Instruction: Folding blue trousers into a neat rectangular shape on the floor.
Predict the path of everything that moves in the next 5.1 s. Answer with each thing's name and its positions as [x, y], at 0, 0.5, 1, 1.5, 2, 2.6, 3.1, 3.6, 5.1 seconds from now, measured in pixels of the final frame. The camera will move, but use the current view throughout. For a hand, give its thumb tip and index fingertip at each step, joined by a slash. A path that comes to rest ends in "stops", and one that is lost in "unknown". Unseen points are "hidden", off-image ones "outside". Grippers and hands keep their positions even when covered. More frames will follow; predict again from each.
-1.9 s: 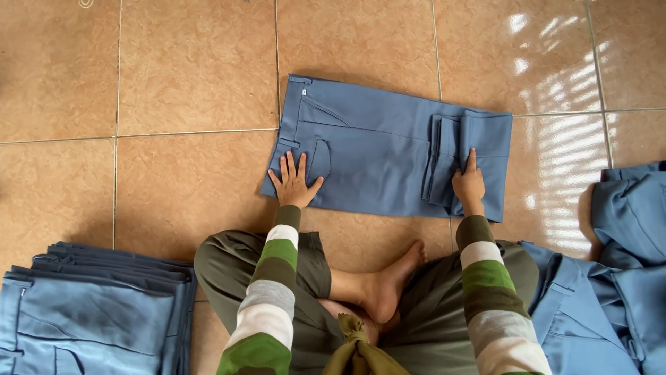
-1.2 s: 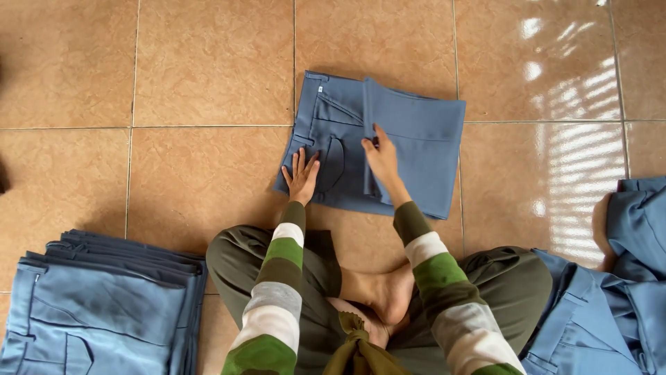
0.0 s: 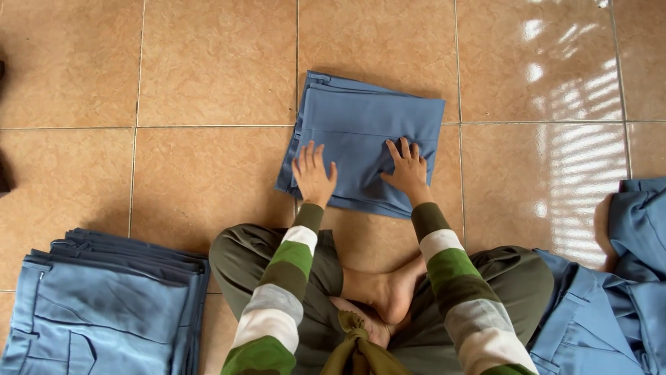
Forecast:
blue trousers: [364, 144] [374, 143] [383, 140] [385, 139] [383, 140] [446, 149] [407, 138] [407, 135] [394, 151]
left hand: [333, 163]/[322, 146] [334, 160]/[329, 134] [366, 175]/[350, 152] [362, 173]/[348, 150] [360, 174]/[346, 151] [422, 186]/[419, 160] [332, 162]/[324, 156] [393, 180]/[380, 154] [379, 161]/[370, 139]
right hand: [383, 176]/[389, 140] [371, 163]/[393, 165] [397, 165]/[412, 144] [373, 155]/[384, 132] [416, 154]/[447, 136] [460, 138]/[470, 119] [344, 179]/[349, 154] [408, 172]/[424, 151] [390, 161]/[402, 140]

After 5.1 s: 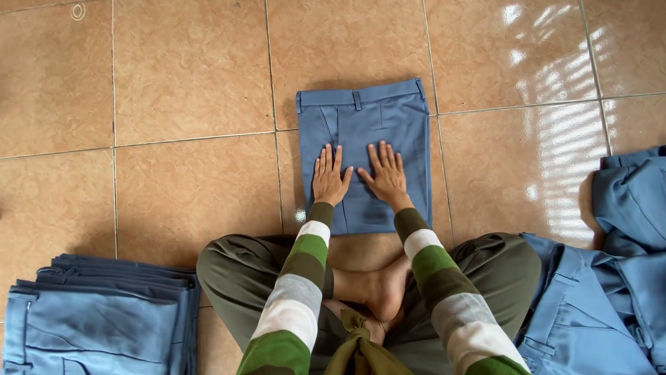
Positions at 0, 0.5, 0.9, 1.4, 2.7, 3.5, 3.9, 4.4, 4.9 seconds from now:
blue trousers: [364, 156] [360, 160] [362, 169] [357, 154] outside outside outside outside outside
left hand: [351, 167]/[339, 146] [311, 169]/[295, 162] [328, 158]/[319, 162] [315, 145]/[312, 150] outside outside outside [121, 370]/outside [176, 241]/[146, 243]
right hand: [359, 168]/[370, 145] [403, 166]/[427, 161] [392, 156]/[410, 159] [400, 136]/[423, 136] [109, 335]/[137, 323] [134, 363]/[109, 347] [134, 328]/[113, 303] [154, 313]/[141, 286] [205, 219]/[203, 193]

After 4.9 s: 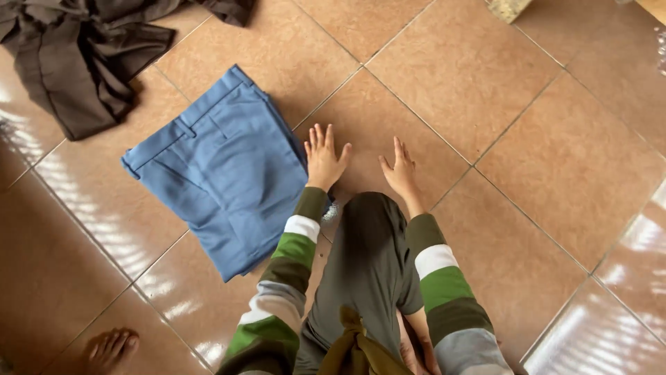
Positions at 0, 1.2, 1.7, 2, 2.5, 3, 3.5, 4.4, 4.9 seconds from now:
blue trousers: outside outside outside outside outside outside outside [634, 360] [554, 252]
left hand: [350, 148]/[330, 125] [521, 270]/[526, 242] [573, 353]/[594, 332] outside outside outside [648, 343]/[651, 344] [566, 273]/[559, 267] [514, 216]/[494, 201]
right hand: [380, 156]/[396, 137] [521, 282]/[558, 281] [575, 348]/outside outside outside outside outside [534, 278]/[521, 276] [465, 215]/[470, 211]

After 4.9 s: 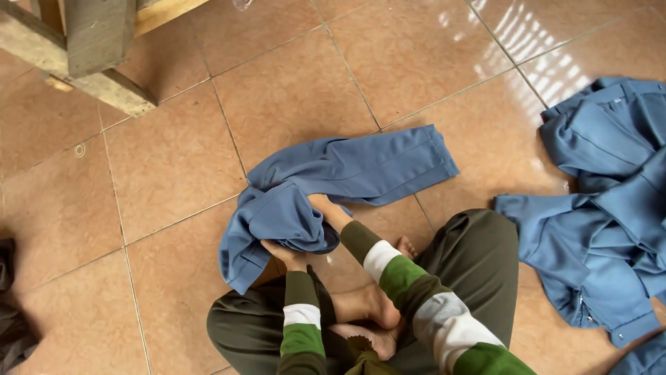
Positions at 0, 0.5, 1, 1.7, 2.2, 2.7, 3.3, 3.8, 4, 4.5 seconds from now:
blue trousers: [312, 187] [336, 193] [315, 215] [317, 213] [302, 215] [293, 217] [270, 267] [237, 299] [243, 286] [223, 301]
left hand: [276, 208]/[268, 212] [293, 211]/[291, 207] [292, 190]/[286, 196] [319, 228]/[312, 225] [306, 239]/[287, 217] [276, 234]/[262, 227] [288, 243]/[256, 231] [281, 243]/[265, 228] [273, 244]/[256, 230] [277, 241]/[261, 228]
right hand: [307, 214]/[310, 204] [345, 187]/[348, 180] [311, 236]/[316, 179] [347, 121]/[358, 125] [325, 192]/[331, 166] [327, 211]/[333, 155] [326, 198]/[336, 193] [287, 235]/[288, 223] [312, 200]/[308, 194] [287, 232]/[286, 216]

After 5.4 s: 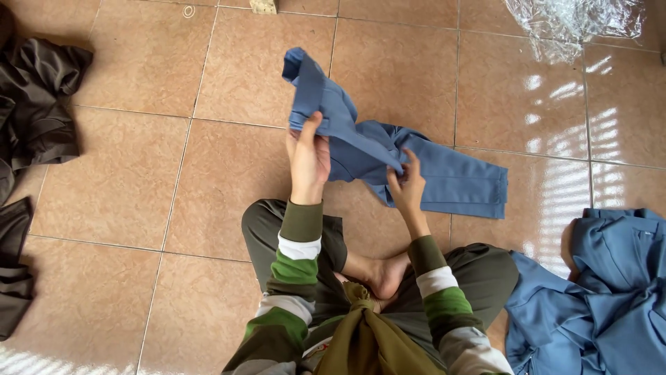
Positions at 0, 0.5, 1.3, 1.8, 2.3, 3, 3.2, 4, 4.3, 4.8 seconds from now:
blue trousers: [375, 151] [364, 161] [390, 150] [423, 111] [401, 165] [389, 159] [382, 157] [376, 159] [366, 160] [395, 112]
left hand: [318, 118]/[308, 104] [287, 98]/[284, 90] [296, 96]/[291, 93] [270, 142]/[263, 130] [368, 211]/[365, 179] [344, 169]/[352, 147] [336, 161]/[345, 134] [313, 155]/[318, 129] [306, 146]/[313, 122] [264, 97]/[265, 67]
right hand: [391, 168]/[406, 148] [389, 183]/[392, 179] [459, 140]/[456, 141] [434, 170]/[466, 152] [390, 206]/[389, 205] [416, 197]/[424, 192] [427, 186]/[437, 181] [460, 178]/[461, 168] [441, 205]/[440, 206] [522, 122]/[525, 113]

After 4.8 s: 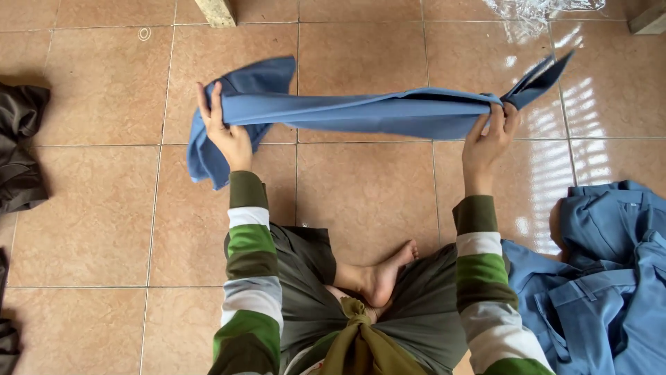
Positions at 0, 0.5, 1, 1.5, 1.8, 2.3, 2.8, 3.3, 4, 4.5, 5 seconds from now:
blue trousers: [359, 112] [335, 151] [330, 149] [332, 149] [328, 152] [329, 147] [322, 148] [320, 153] [322, 146] stops
left hand: [226, 112]/[220, 82] [288, 198]/[277, 182] [336, 190]/[326, 168] [322, 174]/[305, 158] [305, 177]/[286, 165] [348, 166]/[336, 154] [330, 162]/[309, 152] [336, 164]/[332, 158] [347, 168]/[332, 150] [342, 169]/[325, 149] [338, 170]/[328, 149]
right hand: [487, 110]/[489, 100] [419, 209]/[428, 203] [425, 196]/[432, 195] [449, 186]/[476, 180] [462, 185]/[469, 183] [442, 166]/[446, 157] [457, 164]/[463, 162] [461, 156]/[464, 152] [438, 169]/[461, 151] [415, 175]/[440, 158] [421, 166]/[441, 150]

